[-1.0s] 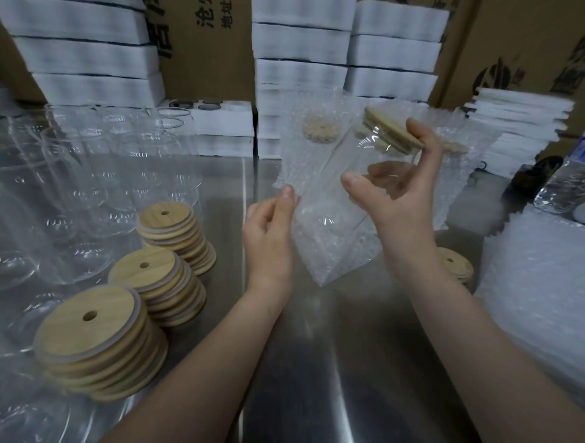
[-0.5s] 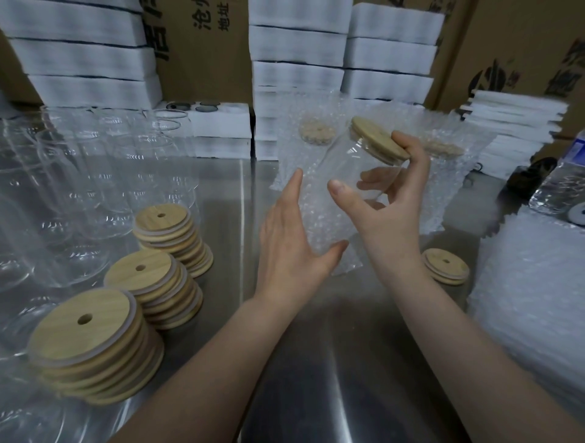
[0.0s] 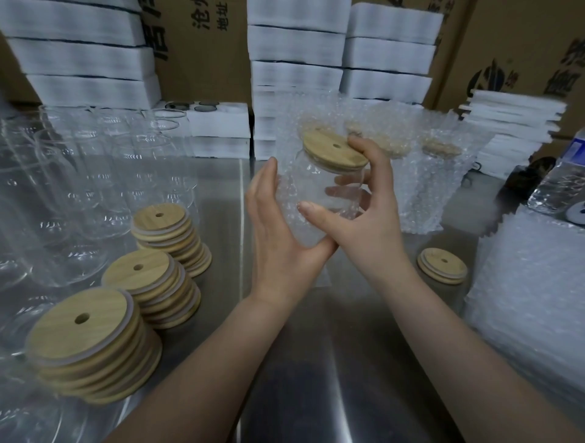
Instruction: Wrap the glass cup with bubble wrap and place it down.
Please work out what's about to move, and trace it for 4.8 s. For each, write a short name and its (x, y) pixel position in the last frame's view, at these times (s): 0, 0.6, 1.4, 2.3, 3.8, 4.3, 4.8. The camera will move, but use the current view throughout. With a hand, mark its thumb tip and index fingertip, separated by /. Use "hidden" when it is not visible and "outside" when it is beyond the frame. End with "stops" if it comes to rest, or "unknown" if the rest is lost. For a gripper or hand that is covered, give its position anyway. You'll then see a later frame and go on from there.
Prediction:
glass cup with bamboo lid: (324, 187) (358, 172) (325, 191) (316, 204) (312, 218) stops
bubble wrap pouch: (313, 215) (324, 203) (311, 206) (314, 222) (311, 215) stops
left hand: (337, 223)/(268, 164) (351, 237)/(295, 179) (346, 229)/(296, 182) (346, 235)/(293, 183) (278, 179)/(275, 160) (274, 277)/(284, 246) (291, 249)/(301, 216)
right hand: (301, 203)/(345, 141) (347, 165)/(412, 122) (299, 206)/(353, 150) (358, 178)/(360, 147) (348, 169)/(348, 162) (353, 167)/(356, 160) (358, 165)/(362, 159)

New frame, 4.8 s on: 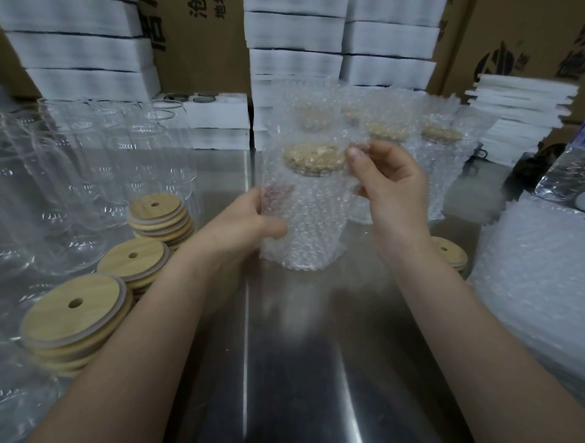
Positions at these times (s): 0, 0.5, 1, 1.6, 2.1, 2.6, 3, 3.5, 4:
glass cup with bamboo lid: (309, 206) (304, 206) (300, 210) (300, 213) (298, 212) (299, 212) (300, 200) (307, 174) (321, 169)
bubble wrap pouch: (307, 203) (303, 199) (299, 203) (298, 205) (298, 207) (298, 214) (300, 204) (307, 177) (321, 170)
left hand: (285, 238)/(296, 205) (273, 153)/(272, 145) (277, 144)/(278, 134) (273, 139)/(283, 145) (263, 152)/(268, 128) (262, 178)/(263, 170) (308, 190)/(277, 153) (314, 175)/(284, 139) (328, 170)/(302, 135)
right hand: (351, 151)/(355, 144) (349, 147)/(357, 146) (340, 155)/(351, 142) (341, 155)/(348, 144) (339, 159)/(352, 156) (341, 177)/(345, 168) (323, 172)/(332, 146) (317, 165)/(340, 133) (334, 168)/(355, 135)

